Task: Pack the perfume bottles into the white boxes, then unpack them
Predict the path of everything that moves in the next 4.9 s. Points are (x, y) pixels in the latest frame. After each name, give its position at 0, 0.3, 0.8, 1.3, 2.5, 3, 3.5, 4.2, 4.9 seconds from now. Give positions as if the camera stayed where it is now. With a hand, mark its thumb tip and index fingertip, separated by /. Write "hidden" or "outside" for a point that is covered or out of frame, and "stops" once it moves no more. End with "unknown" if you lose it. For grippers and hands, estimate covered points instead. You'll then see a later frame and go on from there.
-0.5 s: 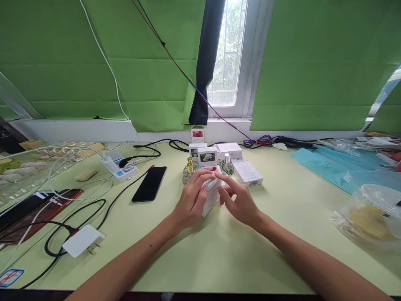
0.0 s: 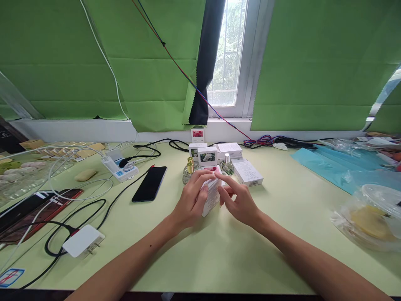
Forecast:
left hand: (205, 185)/(218, 179) (205, 185)/(218, 180) (205, 185)/(218, 180) (204, 185)/(217, 179) (204, 185)/(218, 181) (202, 185)/(218, 181) (201, 185)/(218, 181) (203, 185)/(211, 172) (204, 186)/(218, 181)

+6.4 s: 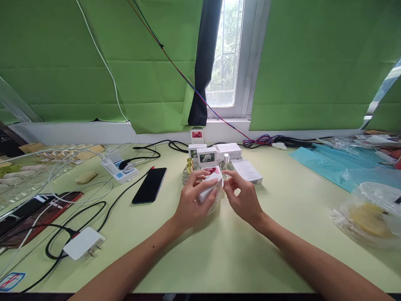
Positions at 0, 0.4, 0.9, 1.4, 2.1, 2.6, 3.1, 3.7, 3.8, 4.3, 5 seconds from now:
white perfume box with green and white flower picture: (211, 192) (210, 192) (211, 193) (221, 197) (224, 197) (225, 196) (227, 197) (226, 195) (225, 193) (219, 185) (213, 177)
left hand: (214, 190)/(219, 183) (214, 189)/(219, 183) (212, 192)/(220, 180) (206, 191)/(219, 182) (216, 199)/(215, 179) (227, 210)/(223, 187) (228, 216)/(223, 185) (226, 214)/(214, 172) (226, 213)/(215, 172) (224, 203)/(207, 170) (216, 189)/(206, 173)
right hand: (226, 182)/(220, 175) (225, 181)/(219, 175) (210, 201)/(213, 171) (210, 200)/(213, 172) (223, 186)/(221, 182) (231, 176)/(232, 187) (238, 167)/(234, 182) (236, 167)/(233, 181) (235, 167)/(231, 179) (225, 175)/(221, 173) (223, 179)/(222, 170)

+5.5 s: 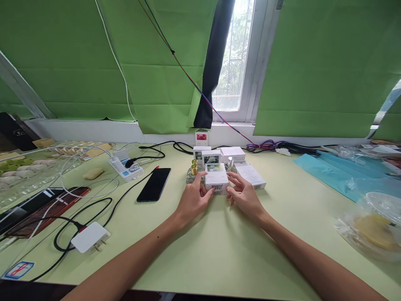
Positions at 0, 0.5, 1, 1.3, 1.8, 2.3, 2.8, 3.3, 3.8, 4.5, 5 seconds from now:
white perfume box with orange flower picture: (251, 176) (251, 176) (251, 176) (251, 176) (251, 176) (251, 176) (246, 174) (246, 174) (249, 167) (222, 181) (220, 184)
left hand: (214, 189)/(209, 175) (213, 190)/(210, 177) (211, 185)/(209, 177) (213, 188)/(212, 181) (220, 200)/(222, 195) (222, 207)/(225, 208) (223, 210)/(228, 213) (224, 211)/(228, 215) (225, 214)/(229, 217) (202, 180)/(202, 170) (209, 184)/(208, 172)
right hand: (227, 187)/(226, 173) (227, 187)/(226, 173) (226, 188)/(225, 173) (226, 188)/(225, 172) (226, 189)/(225, 173) (236, 183)/(231, 176) (242, 176)/(249, 165) (243, 180)/(250, 167) (244, 171)/(257, 163) (221, 195)/(228, 172) (218, 201)/(225, 174)

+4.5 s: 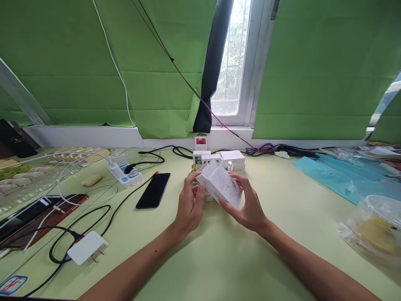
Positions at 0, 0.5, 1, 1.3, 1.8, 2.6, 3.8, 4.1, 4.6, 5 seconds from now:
white perfume box with orange flower picture: (222, 186) (221, 189) (218, 196) (219, 198) (219, 199) (219, 202) (219, 204) (218, 204) (221, 203) (222, 204)
left hand: (202, 185)/(202, 175) (209, 189)/(209, 177) (214, 195)/(214, 187) (219, 202)/(221, 193) (221, 204)/(223, 194) (215, 200)/(222, 197) (208, 198)/(212, 188) (205, 188)/(212, 189) (219, 201)/(218, 187) (225, 206)/(222, 184)
right hand: (222, 200)/(229, 177) (219, 207)/(225, 178) (217, 211)/(223, 178) (218, 211)/(228, 171) (219, 210)/(226, 175) (217, 210)/(229, 182) (216, 209)/(228, 187) (217, 209)/(228, 187) (219, 208)/(225, 182) (220, 209)/(227, 186)

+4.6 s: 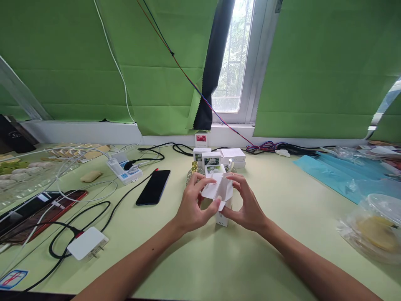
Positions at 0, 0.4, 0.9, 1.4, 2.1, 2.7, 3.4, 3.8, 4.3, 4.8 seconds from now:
left hand: (219, 199)/(218, 184) (225, 204)/(222, 181) (226, 207)/(223, 184) (228, 212)/(222, 188) (226, 209)/(222, 176) (224, 205)/(218, 178) (226, 209)/(222, 182) (227, 211)/(224, 184) (227, 209)/(226, 182) (228, 208)/(226, 181)
right hand: (219, 205)/(226, 180) (221, 206)/(227, 183) (220, 209)/(227, 185) (221, 213)/(228, 189) (217, 213)/(225, 189) (219, 221)/(223, 187) (225, 197)/(225, 188) (228, 196)/(223, 189) (231, 193)/(222, 189) (230, 194)/(223, 184)

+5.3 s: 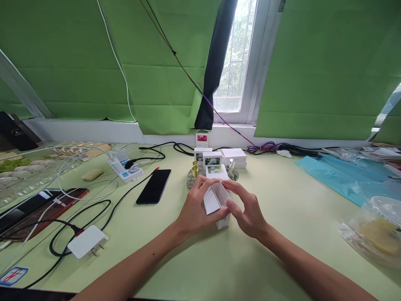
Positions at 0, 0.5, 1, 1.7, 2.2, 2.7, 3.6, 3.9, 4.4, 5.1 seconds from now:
white perfume box with orange flower picture: (220, 204) (222, 202) (224, 202) (227, 202) (227, 203) (228, 203) (229, 201) (230, 201) (226, 210) (226, 211)
left hand: (226, 206)/(222, 182) (228, 210)/(222, 181) (228, 212)/(219, 182) (228, 216)/(224, 182) (215, 194)/(216, 180) (200, 174)/(201, 176) (217, 192)/(218, 190) (214, 190)/(218, 186) (204, 178)/(211, 183) (209, 178)/(209, 190)
right hand: (226, 199)/(221, 183) (220, 205)/(220, 181) (217, 209)/(221, 179) (219, 208)/(223, 178) (219, 206)/(223, 178) (218, 207)/(222, 178) (240, 186)/(233, 174) (240, 186)/(232, 175) (233, 196)/(224, 184) (235, 194)/(221, 186)

